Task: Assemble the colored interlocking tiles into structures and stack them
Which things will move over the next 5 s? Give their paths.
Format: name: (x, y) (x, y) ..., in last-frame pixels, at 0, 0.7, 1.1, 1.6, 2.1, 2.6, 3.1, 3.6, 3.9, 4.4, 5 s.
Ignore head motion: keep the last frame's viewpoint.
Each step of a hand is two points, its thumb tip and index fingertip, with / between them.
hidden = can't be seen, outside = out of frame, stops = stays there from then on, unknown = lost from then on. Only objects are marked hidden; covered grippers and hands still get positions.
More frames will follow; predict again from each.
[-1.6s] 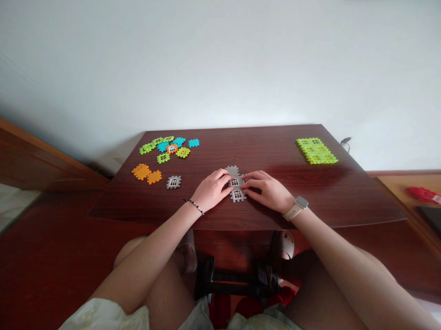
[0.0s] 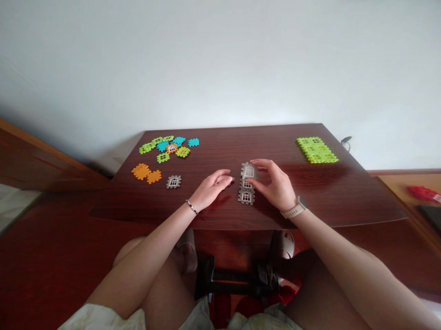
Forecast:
gray interlocking tile panel: (247, 185) (247, 185) (248, 184) (244, 185) (235, 181) (230, 177) (232, 183) (231, 185) stops
gray window tile: (249, 171) (249, 172) (259, 170) (264, 172) (257, 177) (245, 185) stops
left hand: (230, 178)/(232, 173) (242, 192)/(244, 186) (248, 205)/(254, 194) (249, 208)/(245, 198) (232, 191)/(239, 182) (223, 185)/(233, 174) (224, 186)/(231, 182) (231, 194)/(230, 187) (230, 194)/(233, 187) (233, 194)/(235, 188) (235, 193)/(236, 187)
right hand: (249, 179)/(252, 164) (248, 179)/(252, 161) (257, 173)/(263, 158) (262, 177)/(264, 164) (256, 182)/(255, 169) (245, 190)/(242, 178) (245, 189)/(243, 177) (244, 189)/(241, 178) (244, 190)/(241, 180) (245, 190)/(240, 187) (245, 190)/(239, 188)

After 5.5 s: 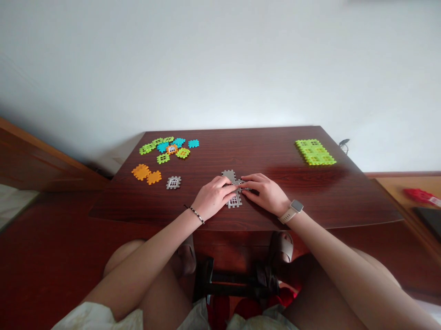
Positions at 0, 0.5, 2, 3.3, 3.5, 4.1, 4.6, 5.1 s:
gray interlocking tile panel: (232, 187) (231, 187) (232, 182) (232, 177) (232, 177) (226, 181) (222, 182) (221, 182)
gray window tile: (243, 185) (244, 186) (245, 181) (248, 184) (248, 184) (239, 180) (233, 178) (233, 177)
gray window tile: (174, 182) (174, 182) (206, 185) (236, 186) (237, 184) (242, 178) (237, 191) (237, 190)
left hand: (235, 194)/(238, 189) (226, 189)/(229, 184) (208, 190)/(213, 173) (236, 194)/(243, 176) (235, 192)/(238, 169) (226, 186)/(229, 175) (222, 185)/(225, 175) (222, 185)/(226, 176)
right hand: (244, 190)/(238, 188) (243, 190)/(238, 186) (245, 185)/(242, 174) (240, 197)/(241, 167) (241, 192)/(242, 165) (246, 186)/(245, 163) (243, 196)/(236, 185) (241, 196)/(233, 191)

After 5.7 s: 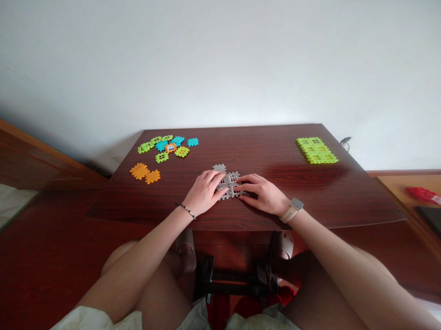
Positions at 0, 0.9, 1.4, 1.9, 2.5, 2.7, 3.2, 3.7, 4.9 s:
right hand: (241, 197)/(234, 191) (242, 195)/(234, 192) (242, 195)/(234, 191) (243, 187)/(237, 183) (245, 186)/(237, 185) (245, 187)/(237, 185) (243, 189)/(235, 185) (242, 190)/(233, 184) (240, 194)/(230, 185)

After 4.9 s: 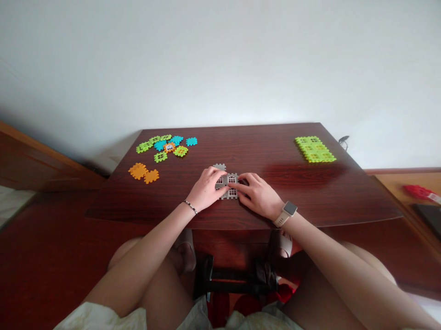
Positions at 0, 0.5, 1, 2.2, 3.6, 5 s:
left hand: (227, 187)/(228, 176) (226, 189)/(229, 176) (228, 195)/(230, 178) (232, 185)/(231, 177) (227, 181)/(228, 167) (218, 173)/(217, 162)
right hand: (239, 193)/(229, 184) (238, 193)/(228, 185) (233, 197)/(228, 177) (231, 197)/(230, 173) (227, 204)/(231, 179) (239, 198)/(235, 167)

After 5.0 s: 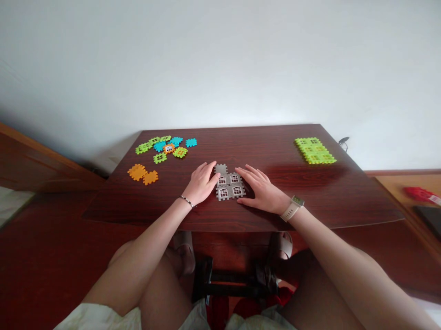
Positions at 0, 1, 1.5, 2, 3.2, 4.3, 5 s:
gray interlocking tile panel: (225, 182) (225, 184) (225, 184) (226, 183) (224, 174) (228, 174) (224, 176)
gray window tile: (235, 179) (236, 181) (236, 181) (238, 181) (237, 170) (240, 171) (236, 173)
left hand: (217, 174)/(217, 163) (221, 204)/(224, 171) (222, 206)/(223, 168) (224, 204)/(223, 167) (221, 180)/(221, 169) (223, 180)/(220, 173) (228, 182)/(227, 180)

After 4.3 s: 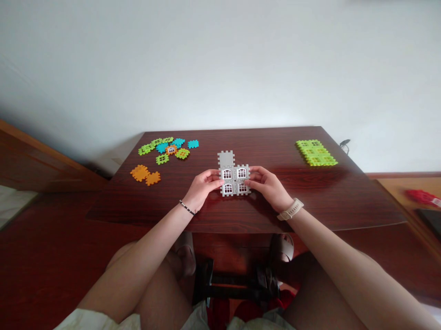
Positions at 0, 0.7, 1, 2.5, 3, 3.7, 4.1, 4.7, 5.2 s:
gray interlocking tile panel: (229, 175) (226, 177) (226, 178) (228, 173) (239, 167) (251, 161) (296, 148) (313, 151) (317, 150)
gray window tile: (242, 172) (238, 174) (239, 175) (241, 171) (251, 166) (265, 158) (308, 144) (327, 147) (329, 149)
gray window tile: (243, 187) (239, 190) (240, 190) (241, 187) (251, 181) (265, 175) (311, 158) (332, 157) (334, 156)
left hand: (225, 182)/(222, 174) (230, 183)/(229, 181) (231, 184)/(229, 184) unknown
right hand: (244, 182)/(247, 173) (241, 184)/(244, 174) (241, 185)/(244, 175) (243, 180)/(247, 173) (253, 174)/(255, 168) (268, 167)/(270, 161) (313, 150)/(318, 147) (335, 150)/(337, 148) (335, 154)/(342, 149)

